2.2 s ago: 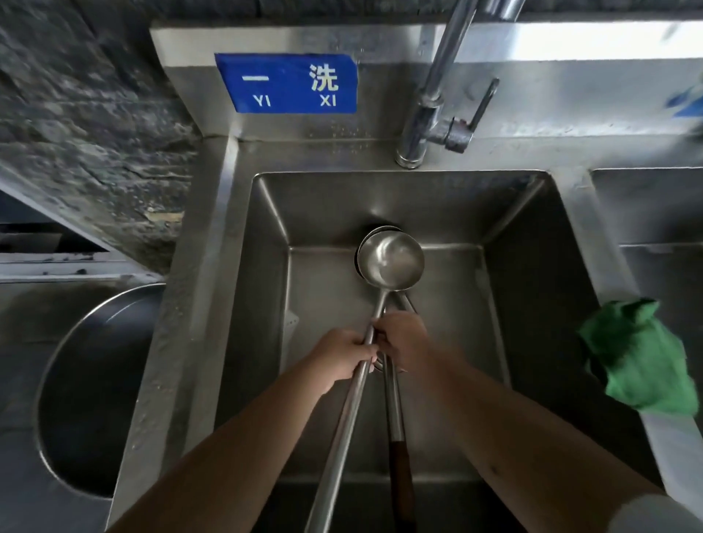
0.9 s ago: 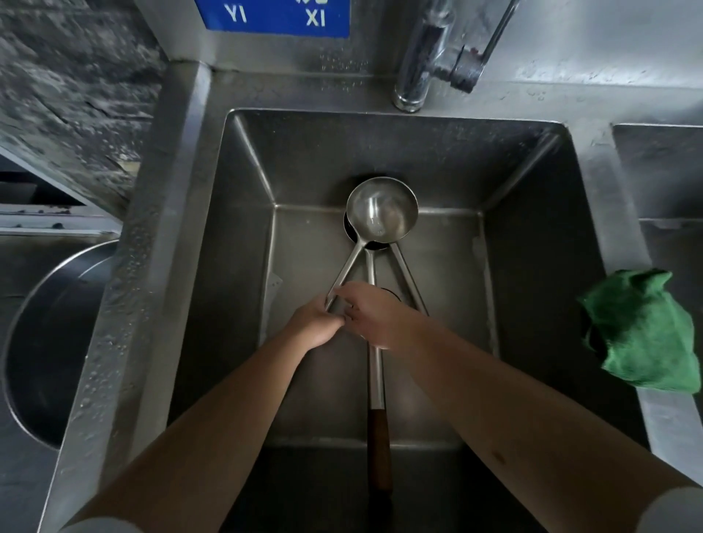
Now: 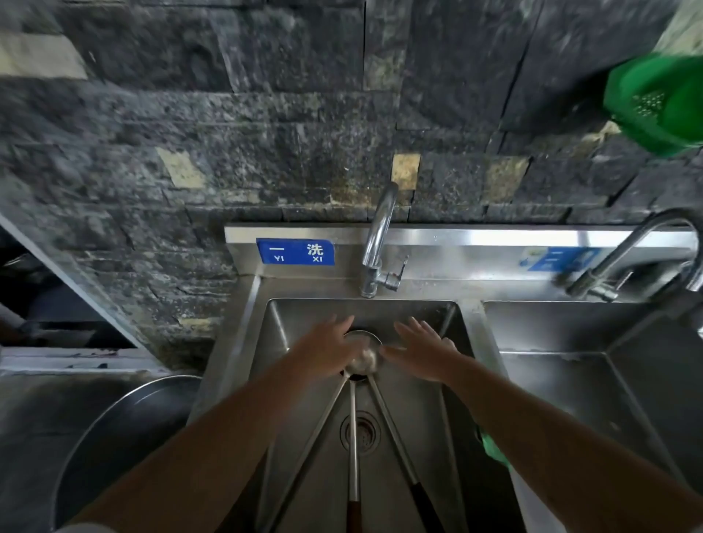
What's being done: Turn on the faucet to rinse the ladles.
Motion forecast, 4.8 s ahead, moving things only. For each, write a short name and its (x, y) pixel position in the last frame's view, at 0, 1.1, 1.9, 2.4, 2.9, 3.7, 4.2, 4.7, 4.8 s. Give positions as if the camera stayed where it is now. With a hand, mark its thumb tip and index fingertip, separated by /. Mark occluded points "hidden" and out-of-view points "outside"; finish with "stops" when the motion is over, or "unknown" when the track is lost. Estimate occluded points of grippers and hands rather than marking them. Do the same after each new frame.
chrome gooseneck faucet with lever: (376, 244) (396, 242) (391, 244) (389, 245) stops
left hand: (374, 336)/(351, 311) (374, 263)/(372, 264) (371, 260)/(369, 263) (372, 263)/(372, 265) (377, 266)/(368, 265) (317, 409)/(311, 409) (322, 427)/(325, 430) (322, 422)/(323, 435) (322, 422)/(323, 434)
right hand: (377, 347)/(395, 320) (404, 268)/(404, 271) (407, 269)/(405, 272) (406, 270)/(403, 274) (392, 293)/(388, 301) (316, 410)/(322, 417) (315, 415)/(322, 420) (325, 413)/(327, 411) (326, 413)/(326, 413)

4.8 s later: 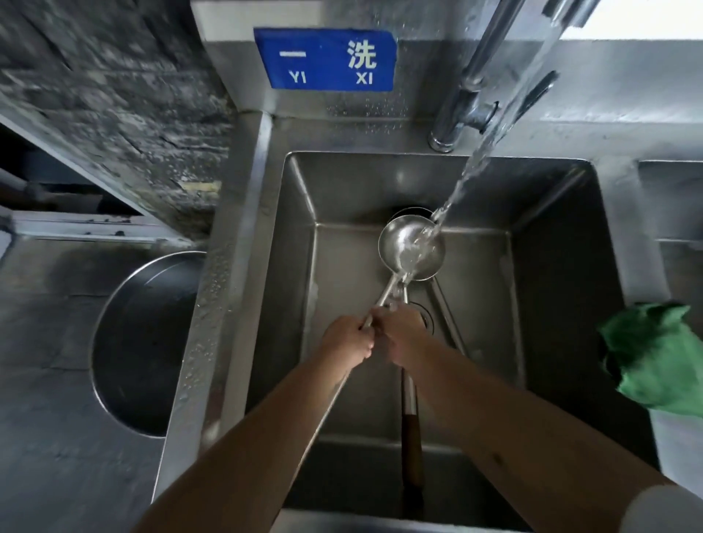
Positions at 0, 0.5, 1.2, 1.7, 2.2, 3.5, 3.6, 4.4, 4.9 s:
all-steel ladle: (383, 299) (376, 374) (373, 353) (345, 327) (331, 326) (368, 347) (369, 348) (405, 330) (481, 331)
left hand: (369, 325)/(373, 342) (369, 399)/(376, 403) (361, 372)/(368, 374) (334, 350)/(332, 356) (326, 363)/(322, 339) (337, 350)/(343, 326) (334, 352)/(341, 330) (402, 309)/(413, 318) (463, 318)/(464, 317)
right hand: (374, 312)/(375, 314) (372, 351)/(370, 345) (417, 336)/(409, 285) (384, 337)/(363, 277) (418, 283)/(417, 280) (412, 264)/(411, 284) (404, 290)/(415, 286) (387, 333)/(378, 340) (463, 350)/(457, 359)

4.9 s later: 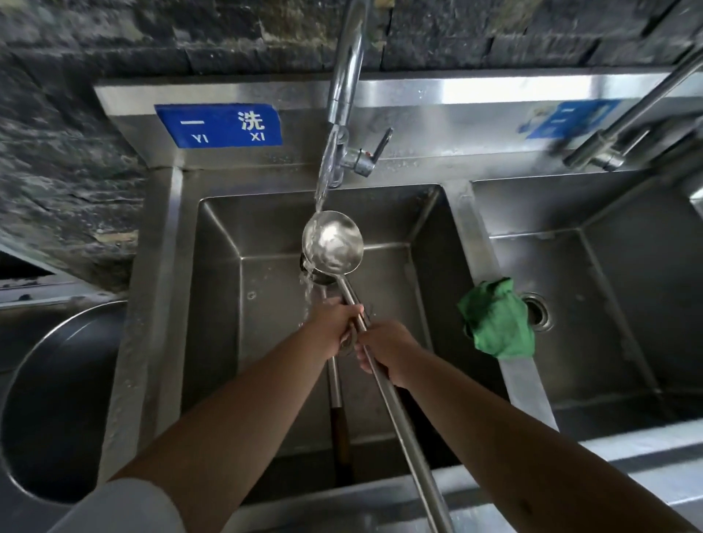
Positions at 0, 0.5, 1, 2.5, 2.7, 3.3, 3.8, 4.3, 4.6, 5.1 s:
all-steel ladle: (357, 316) (405, 317) (420, 302) (404, 296) stops
ladle with brown wooden handle: (334, 379) (334, 379) (334, 379) (330, 342) (337, 340) (315, 357) (337, 348) (363, 314) (321, 275) (445, 258)
left hand: (362, 315)/(361, 313) (397, 312)/(399, 312) (414, 304)/(412, 291) (332, 316)/(335, 323) (332, 316)/(332, 322) (300, 317)/(301, 329) (319, 291)/(322, 297) (265, 277)/(266, 265) (306, 286)/(304, 282) (305, 274)/(304, 279)
right hand: (362, 339)/(356, 346) (407, 338)/(404, 345) (410, 318)/(406, 321) (328, 326)/(317, 337) (328, 324)/(321, 334) (301, 340)/(297, 363) (317, 299)/(310, 317) (311, 274)/(338, 309) (333, 283)/(338, 291) (330, 302)/(342, 292)

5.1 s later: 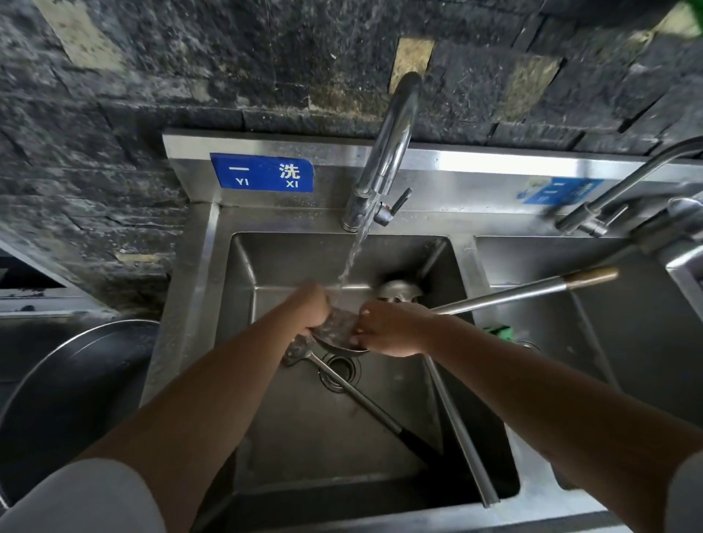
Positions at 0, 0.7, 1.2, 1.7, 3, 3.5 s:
ladle with brown wooden handle: (461, 307) (455, 293) (408, 338) (444, 297) (358, 355) (368, 373)
left hand: (326, 309)/(324, 314) (330, 311)/(335, 316) (339, 284)/(328, 282) (312, 305)/(319, 314) (290, 294)/(297, 295) (326, 305)/(332, 314)
right hand: (352, 337)/(360, 329) (361, 341)/(367, 330) (335, 305)/(345, 326) (331, 333)/(344, 321) (297, 308)/(299, 329) (327, 321)/(319, 347)

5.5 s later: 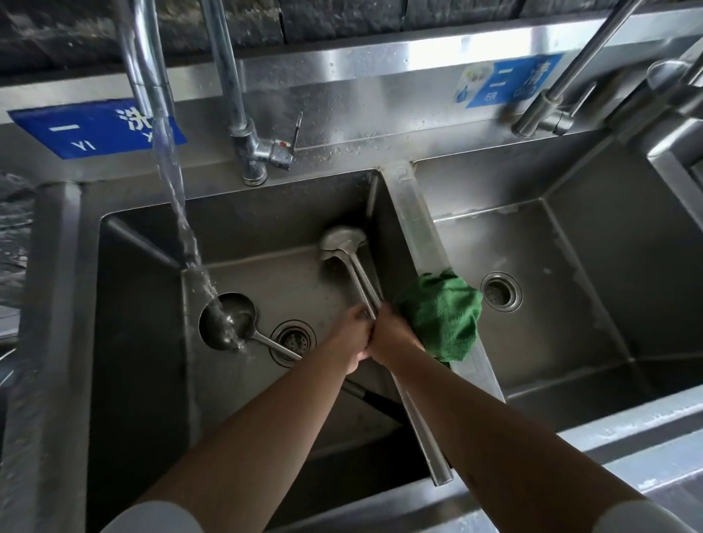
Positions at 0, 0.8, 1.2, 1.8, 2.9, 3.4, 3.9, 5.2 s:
ladle with brown wooden handle: (375, 299) (358, 284) stops
ladle with dark handle: (288, 353) (288, 353) (269, 355) (262, 345) (225, 342) (263, 342) (261, 328) (240, 378)
left hand: (378, 321)/(375, 305) (337, 337)/(342, 335) (263, 358)/(269, 357) (229, 344)/(212, 352) (202, 341)/(191, 332) (239, 355)/(244, 346) (220, 307)/(230, 303) (220, 297)/(207, 263)

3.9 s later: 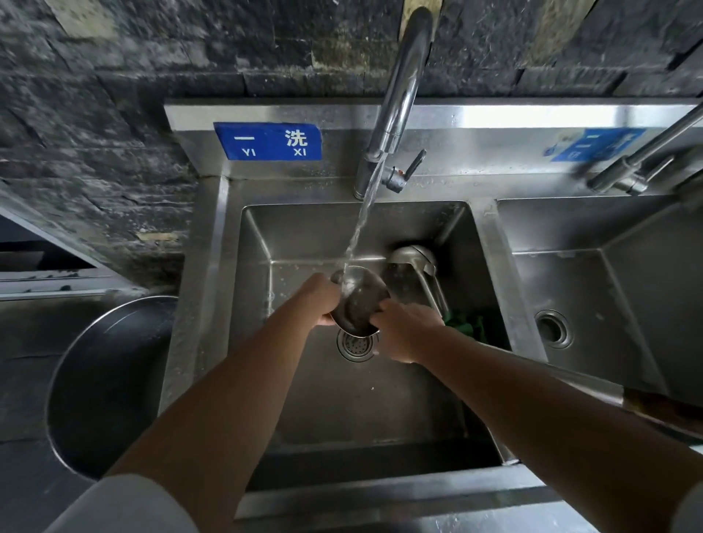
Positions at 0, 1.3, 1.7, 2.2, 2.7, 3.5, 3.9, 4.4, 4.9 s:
ladle with dark handle: (379, 313) (379, 342) (382, 338) (354, 326) (350, 340) (349, 352) (339, 345) (329, 339) (329, 339)
left hand: (336, 293)/(341, 292) (357, 283)/(349, 255) (380, 298)/(390, 302) (378, 263)/(386, 258) (373, 324)/(378, 312) (350, 320)/(358, 332) (337, 359)/(338, 362) (318, 351)/(321, 349) (386, 183)/(364, 175)
right hand: (377, 341)/(377, 329) (338, 272)/(333, 275) (366, 238)/(356, 253) (385, 259)/(379, 256) (364, 324)/(361, 321) (349, 327)/(351, 329) (342, 336)/(344, 336) (360, 325)/(358, 321) (395, 191)/(422, 165)

